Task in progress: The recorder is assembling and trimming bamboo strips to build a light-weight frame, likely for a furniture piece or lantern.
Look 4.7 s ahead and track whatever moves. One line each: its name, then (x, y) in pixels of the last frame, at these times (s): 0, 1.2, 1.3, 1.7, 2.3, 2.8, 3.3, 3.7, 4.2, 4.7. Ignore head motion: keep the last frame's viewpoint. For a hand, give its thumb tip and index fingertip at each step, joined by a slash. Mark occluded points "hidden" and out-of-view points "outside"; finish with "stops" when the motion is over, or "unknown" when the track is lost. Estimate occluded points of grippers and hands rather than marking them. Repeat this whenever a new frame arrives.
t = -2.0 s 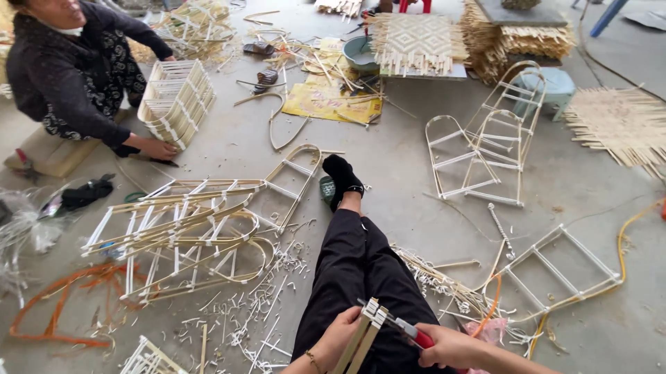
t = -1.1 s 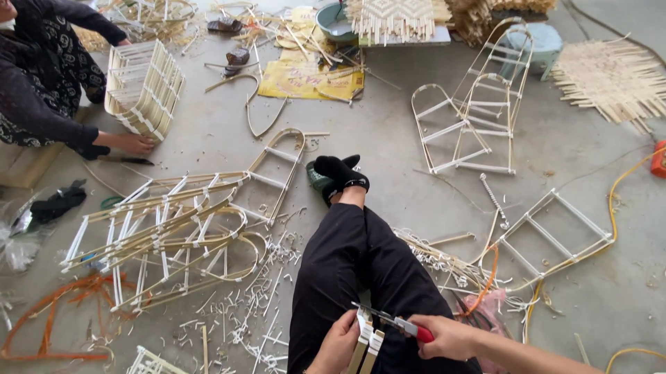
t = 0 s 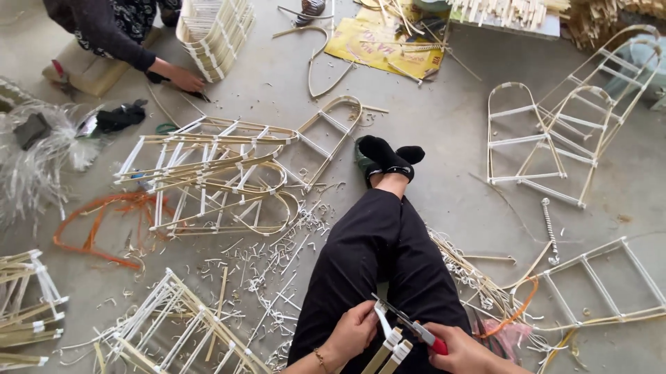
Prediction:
arched bamboo frame with white rungs: (388, 351) (329, 340) (329, 341) (364, 353) (284, 357) (308, 347) (326, 346) (318, 345) (314, 359) (314, 370)
red-handled pruning shears: (421, 332) (463, 309) (476, 304) (462, 302) (386, 372) (385, 360) (406, 357) outside stops
left hand: (380, 312)/(389, 315) (341, 252)/(331, 213) (364, 293)/(360, 258) (415, 319)/(424, 289) (335, 221)/(351, 216) (339, 227)/(354, 222) (355, 254)/(368, 238) (372, 272)/(383, 249) (393, 311)/(393, 306) (403, 341)/(396, 342)
right hand: (434, 357)/(418, 339) (428, 308)/(427, 286) (434, 307)/(433, 288) (425, 308)/(424, 290) outside/(393, 333) outside/(394, 331) (419, 370)/(418, 319) (572, 297)/(536, 262) (411, 316)/(409, 323) (414, 339)/(417, 359)

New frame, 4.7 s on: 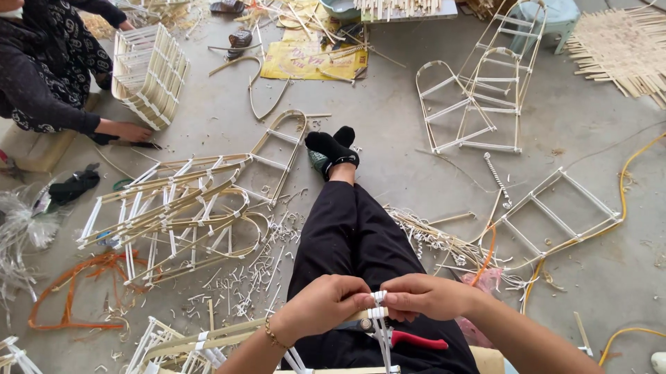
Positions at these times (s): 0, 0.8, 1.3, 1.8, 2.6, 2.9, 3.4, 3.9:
arched bamboo frame with white rungs: (297, 351) (287, 361) (278, 349) (280, 341) (304, 344) (300, 343) (387, 337) (389, 333)
red-handled pruning shears: (395, 332) (395, 332) (395, 332) (395, 332) (383, 306) (385, 309) (413, 330) (403, 321)
left hand: (372, 302)/(368, 306) (379, 343)/(366, 337) (378, 321)/(367, 316) (377, 313)/(368, 307) (392, 331)/(389, 310) (397, 333)/(390, 311) (381, 332)/(376, 307) (390, 332)/(376, 290)
right hand: (384, 299)/(392, 318) (380, 334)/(399, 350) (382, 307)/(406, 325) (381, 298)/(397, 319) (392, 315)/(394, 305) (397, 322)/(397, 310) (392, 328)/(399, 322) (581, 227)/(569, 229)

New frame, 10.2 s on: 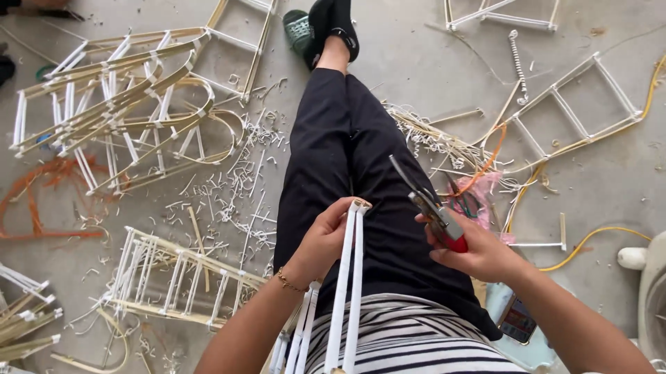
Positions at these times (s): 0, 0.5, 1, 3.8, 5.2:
arched bamboo frame with white rungs: (317, 317) (325, 315) (321, 317) (261, 118) (302, 163)
red-handled pruning shears: (437, 216) (421, 239) (423, 234) (413, 194) (402, 213)
left hand: (358, 219)/(369, 205) (364, 215)/(378, 204) (364, 223)/(382, 217) (197, 76)/(207, 80) outside
right hand: (432, 259)/(418, 227) (428, 265)/(415, 235) (440, 272)/(408, 216) (412, 239)/(382, 214) (401, 241)/(374, 223)

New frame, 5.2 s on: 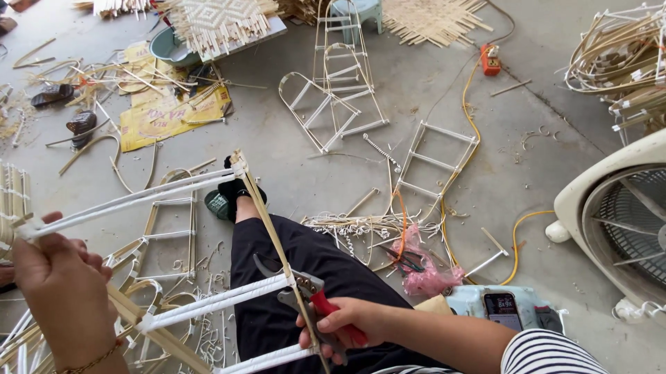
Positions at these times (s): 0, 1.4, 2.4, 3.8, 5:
arched bamboo frame with white rungs: (208, 306) (192, 221) (273, 199) (268, 251) hidden
red-handled pruning shears: (315, 303) (327, 277) (333, 250) (418, 298) (392, 267)
left hand: (56, 234)/(66, 222) (216, 302)/(220, 283) (228, 294)/(222, 275) (215, 340)/(206, 322) unknown
right hand: (322, 326)/(301, 325) (334, 307)/(316, 299) (339, 303)/(328, 297) (427, 323)/(433, 305) (483, 266)/(491, 254)

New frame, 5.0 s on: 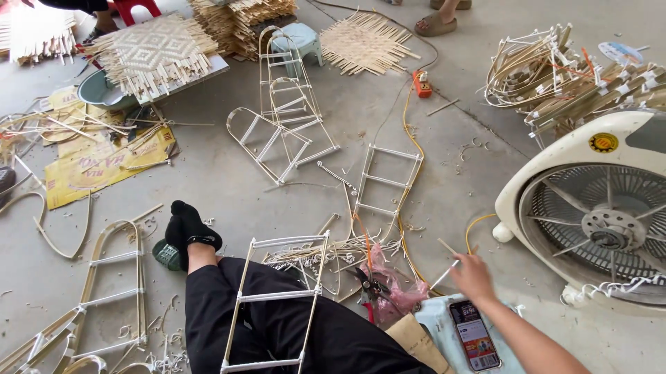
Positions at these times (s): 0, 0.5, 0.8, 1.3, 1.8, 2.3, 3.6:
arched bamboo frame with white rungs: hidden hidden hidden (173, 250) (223, 261) (235, 267) (250, 277)
small dark gray sanding piece: hidden (499, 307) (497, 315) (363, 278) outside (205, 310) hidden
right hand: (449, 270)/(453, 257) (489, 308)/(506, 294) (489, 305)/(498, 301) (374, 264)/(365, 261) (253, 344)/(246, 318) (241, 311)/(243, 271) (241, 345)/(247, 341)

